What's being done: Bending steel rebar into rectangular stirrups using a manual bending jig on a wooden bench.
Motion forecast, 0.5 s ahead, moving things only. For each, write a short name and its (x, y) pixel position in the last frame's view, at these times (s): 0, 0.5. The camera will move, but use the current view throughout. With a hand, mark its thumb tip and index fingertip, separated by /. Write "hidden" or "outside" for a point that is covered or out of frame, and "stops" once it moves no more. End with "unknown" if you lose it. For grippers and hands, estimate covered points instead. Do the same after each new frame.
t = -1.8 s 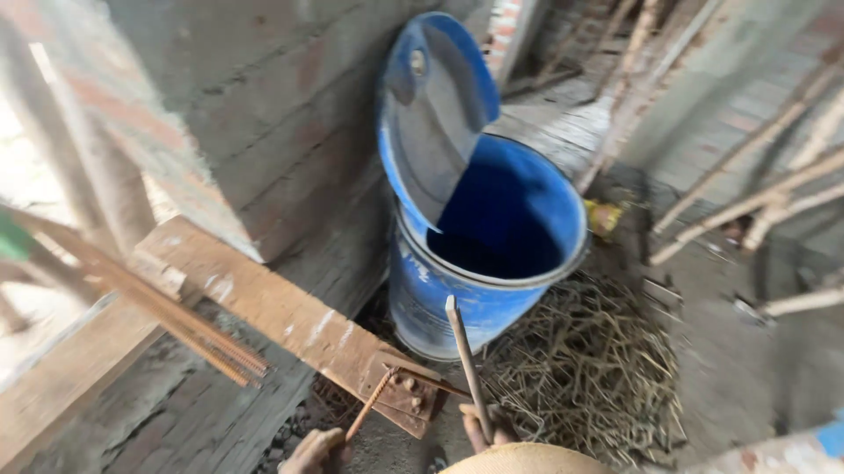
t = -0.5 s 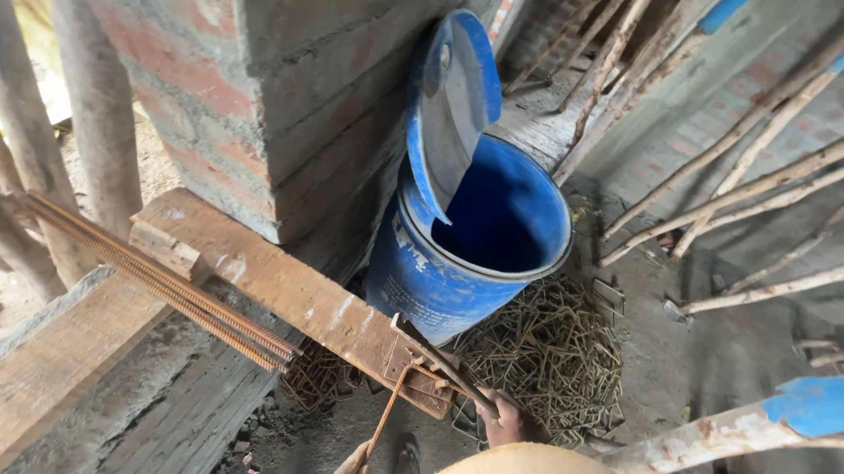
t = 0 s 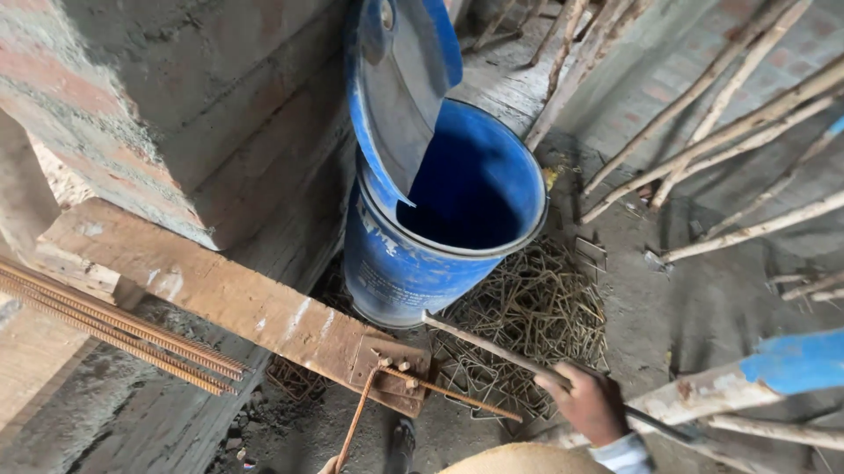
steel bending lever: (561, 381) (526, 300)
right hand: (539, 378)/(548, 373) (526, 318)/(542, 293)

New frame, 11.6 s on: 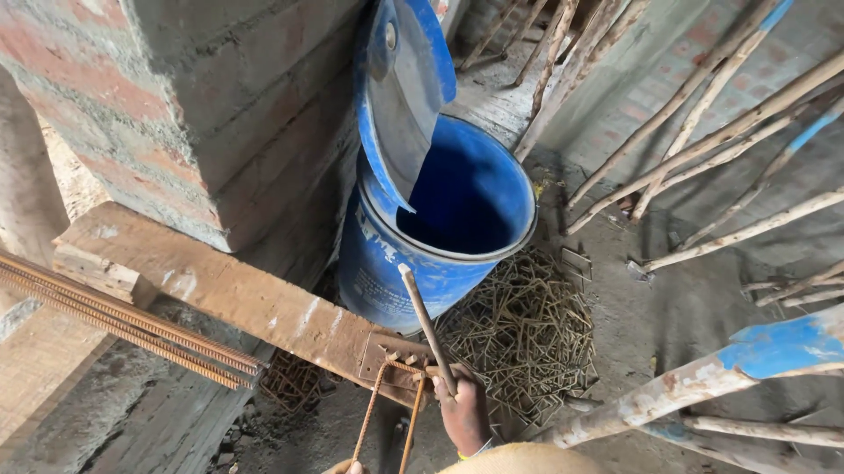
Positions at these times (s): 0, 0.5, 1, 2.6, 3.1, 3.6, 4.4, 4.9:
steel bending lever: (435, 345) (505, 371) (518, 307) hidden (484, 420) (441, 337) (457, 328) (539, 307)
rusty rebar piece: (400, 367) hidden hidden (368, 419) (379, 400) (393, 378) (377, 375) (377, 386)
right hand: (436, 378)/(435, 375) (495, 372)/(500, 366) (522, 316)/(537, 301) unknown

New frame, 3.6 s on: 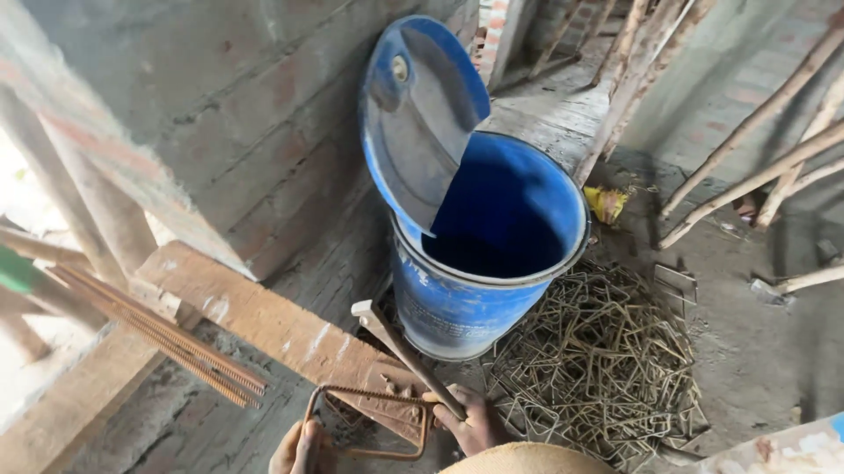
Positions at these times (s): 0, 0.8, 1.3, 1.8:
steel bending lever: (429, 378) (456, 368) (533, 351) (521, 338)
right hand: (431, 412)/(426, 398) (471, 410)/(473, 405) (537, 356)/(558, 332) (521, 347)/(532, 323)

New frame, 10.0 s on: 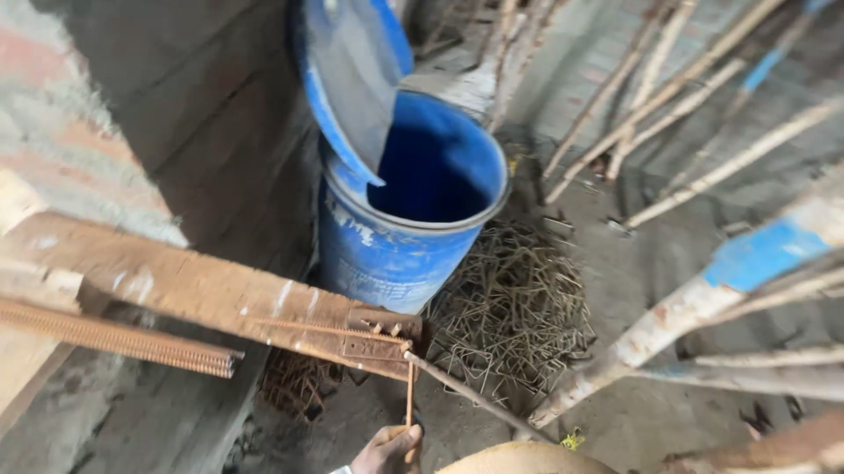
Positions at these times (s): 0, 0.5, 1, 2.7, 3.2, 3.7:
steel bending lever: hidden hidden (497, 452) (422, 324) (539, 308) (484, 226)
rusty rebar piece: (402, 344) (394, 372) (388, 364) (372, 354) (373, 363) (374, 374)
left hand: (412, 435)/(406, 459) (354, 443)/(360, 443) (298, 355)/(300, 337) unknown

